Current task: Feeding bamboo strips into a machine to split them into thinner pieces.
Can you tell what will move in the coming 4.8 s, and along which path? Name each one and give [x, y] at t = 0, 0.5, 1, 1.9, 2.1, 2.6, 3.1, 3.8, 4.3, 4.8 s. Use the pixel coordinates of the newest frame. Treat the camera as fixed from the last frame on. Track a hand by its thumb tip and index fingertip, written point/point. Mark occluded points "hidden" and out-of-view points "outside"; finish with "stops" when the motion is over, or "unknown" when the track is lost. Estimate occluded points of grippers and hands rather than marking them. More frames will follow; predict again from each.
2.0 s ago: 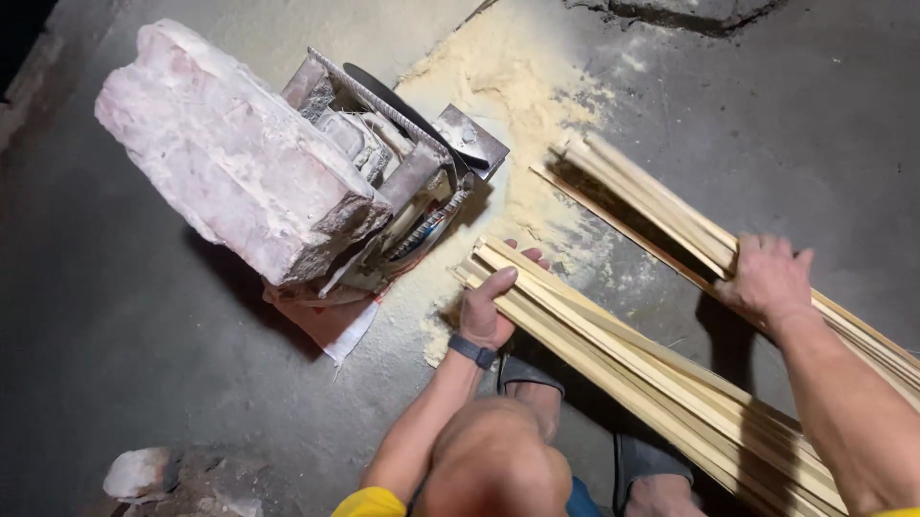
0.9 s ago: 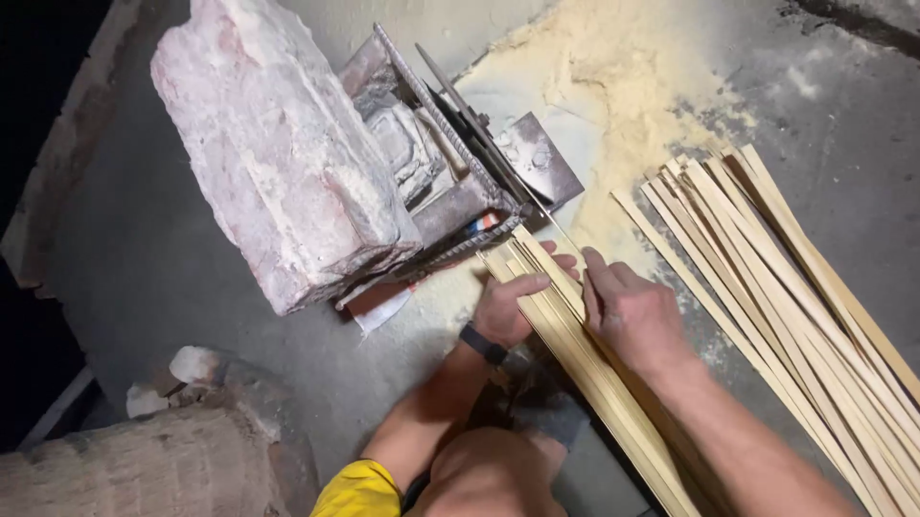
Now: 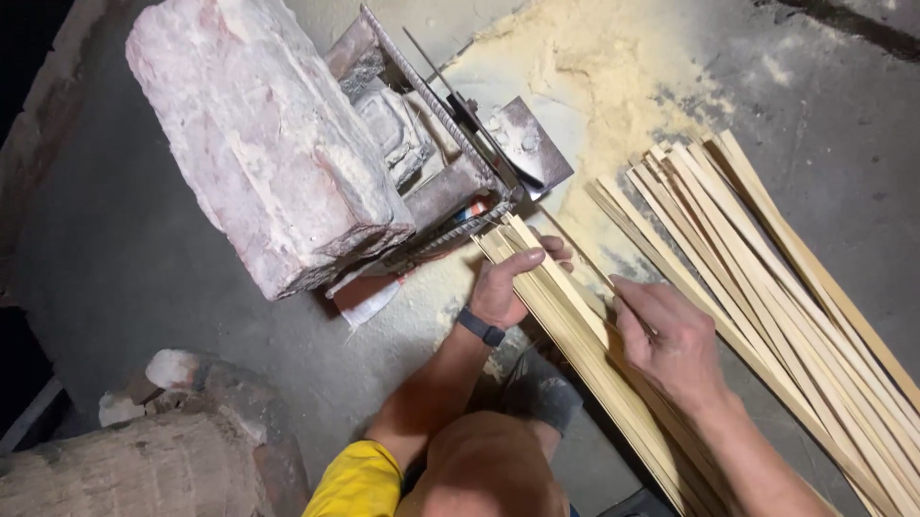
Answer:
bundle of bamboo strips: [604, 373] [594, 362] [599, 374] [594, 355] [606, 365] [600, 356] [609, 365] [614, 371] [601, 362] [602, 362]
thin bamboo strip: [654, 333] [647, 312] [717, 357] [717, 357] [717, 357] [717, 357] [717, 357] hidden hidden hidden
thin bamboo strip: hidden hidden [614, 352] [634, 312] [676, 341] hidden hidden hidden hidden hidden
thin bamboo strip: hidden hidden hidden hidden hidden hidden hidden [652, 345] [645, 325] hidden
right hand: [616, 304]/[610, 292] [571, 248]/[564, 220] [583, 328]/[600, 289] [574, 249]/[569, 218] [614, 289]/[617, 261] [572, 245]/[566, 230] [611, 292]/[608, 272] [617, 299]/[619, 277] [583, 252]/[577, 225] [592, 264]/[585, 248]

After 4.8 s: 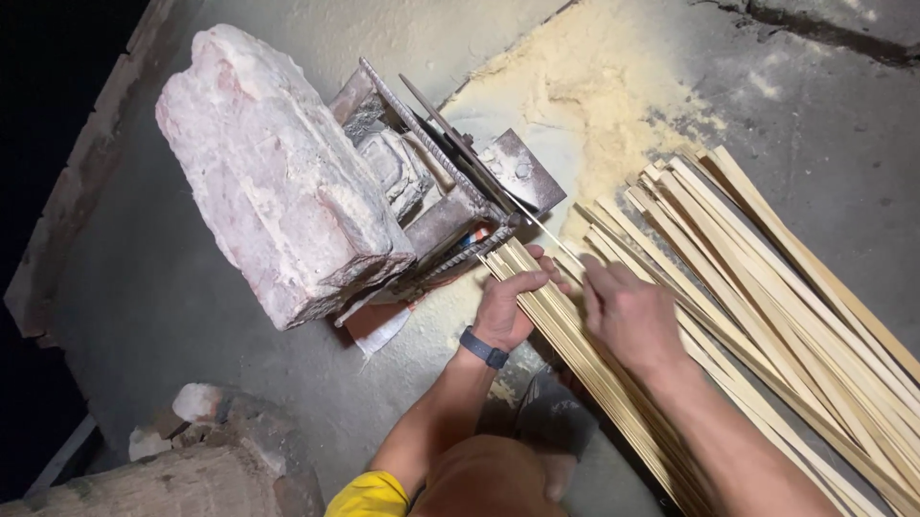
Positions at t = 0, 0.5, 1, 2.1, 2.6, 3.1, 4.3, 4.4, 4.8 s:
thin bamboo strip: hidden [645, 365] [658, 343] hidden hidden hidden hidden hidden hidden
thin bamboo strip: hidden hidden hidden hidden hidden hidden [632, 325] [658, 353] hidden
right hand: [588, 284]/[581, 268] [615, 314]/[615, 292] [596, 292]/[588, 277] [611, 299]/[598, 282] [578, 279]/[574, 260] [578, 279]/[571, 254] [576, 280]/[569, 256] [598, 298]/[592, 275] [576, 278]/[565, 263]

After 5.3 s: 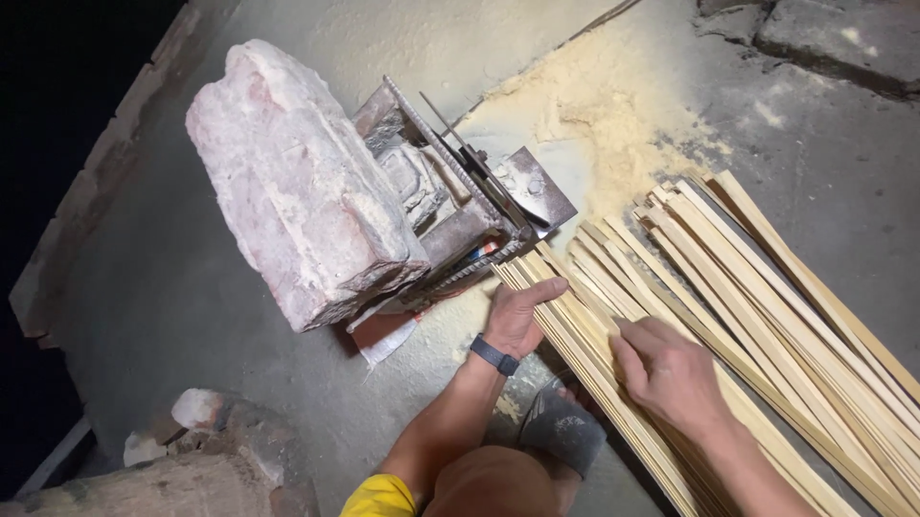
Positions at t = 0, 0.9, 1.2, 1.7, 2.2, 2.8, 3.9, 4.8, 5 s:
thin bamboo strip: hidden [679, 366] [661, 351] hidden hidden hidden hidden hidden hidden
thin bamboo strip: hidden hidden hidden [659, 369] [636, 339] hidden hidden hidden hidden
thin bamboo strip: hidden hidden hidden hidden hidden hidden hidden [663, 367] [647, 339]
right hand: [615, 335]/[618, 318] [624, 329]/[615, 315] [603, 298]/[596, 278] [617, 319]/[616, 300] [574, 271]/[570, 254] [624, 341]/[623, 322] [608, 307]/[601, 286] [601, 315]/[604, 304] [584, 274]/[581, 265]

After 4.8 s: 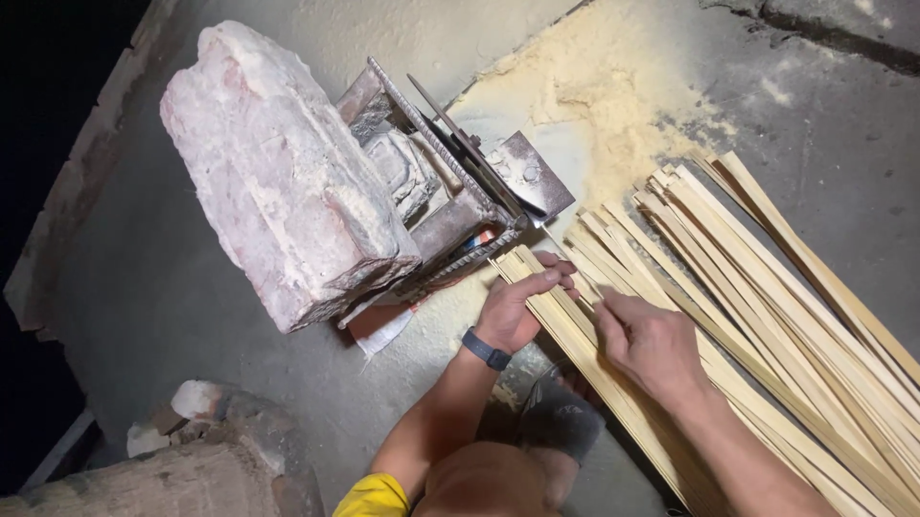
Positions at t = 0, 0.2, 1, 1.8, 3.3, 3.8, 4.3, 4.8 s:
thin bamboo strip: [661, 359] [645, 330] hidden hidden hidden hidden hidden hidden
left hand: [550, 275]/[551, 259] [547, 284]/[554, 256] [558, 275]/[556, 275] [555, 266]/[550, 253] [548, 276]/[547, 252] [544, 258]/[539, 244] [550, 265]/[548, 241] [550, 268]/[552, 247]
right hand: [598, 306]/[601, 295] [580, 264]/[577, 255] [612, 330]/[617, 315] [611, 305]/[614, 281] [600, 289]/[595, 270] [576, 262]/[577, 259] [590, 273]/[581, 256] [614, 318]/[619, 292]

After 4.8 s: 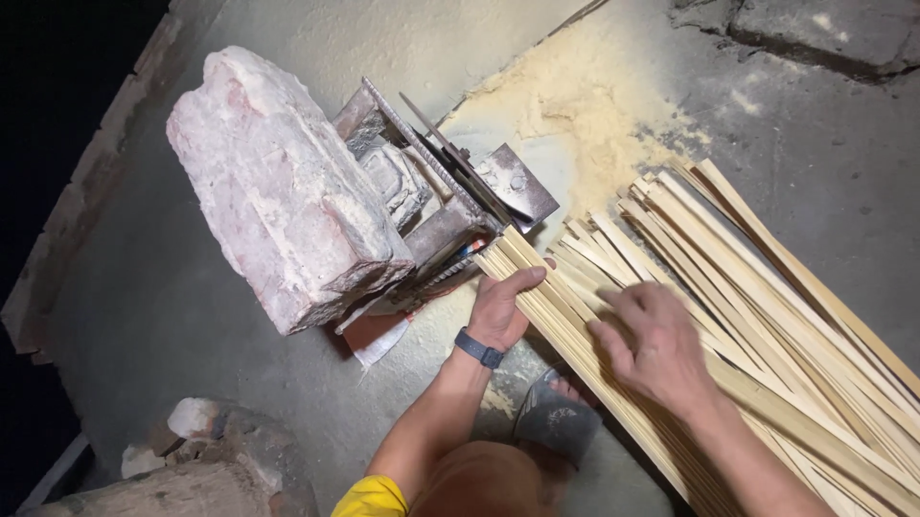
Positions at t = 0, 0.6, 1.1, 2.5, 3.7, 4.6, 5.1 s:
thin bamboo strip: hidden [651, 345] [628, 345] hidden hidden hidden hidden
right hand: [599, 318]/[603, 294] [599, 310]/[597, 298] [570, 283]/[561, 252] [597, 321]/[600, 304] [574, 290]/[573, 266] [574, 291]/[569, 277] [596, 324]/[601, 296]

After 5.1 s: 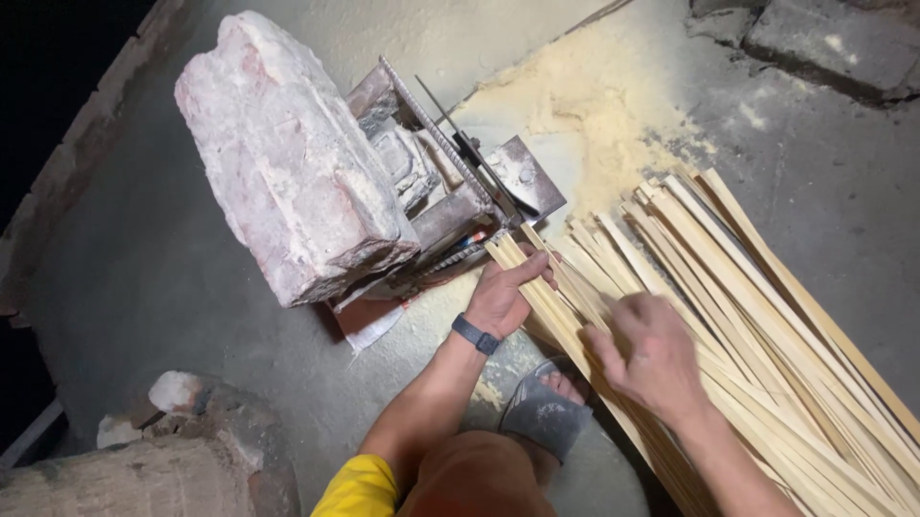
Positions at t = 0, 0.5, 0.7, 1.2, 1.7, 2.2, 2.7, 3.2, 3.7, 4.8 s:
bundle of bamboo strips: [604, 376] [586, 362] [586, 362] [592, 362] [592, 368] [594, 356] [589, 357] [591, 358] [591, 366] [597, 377]
thin bamboo strip: hidden [617, 331] [639, 346] hidden hidden hidden hidden hidden hidden hidden
left hand: [539, 257]/[537, 255] [540, 276]/[539, 253] [539, 267]/[535, 255] [539, 278]/[541, 252] [542, 267]/[543, 248] stops
right hand: [598, 319]/[605, 292] [564, 275]/[560, 257] [601, 308]/[598, 287] [564, 276]/[560, 256] [591, 310]/[587, 297] [579, 283]/[577, 282] [572, 278]/[565, 262] [596, 317]/[600, 295] [573, 278]/[568, 263] [618, 321]/[613, 309]

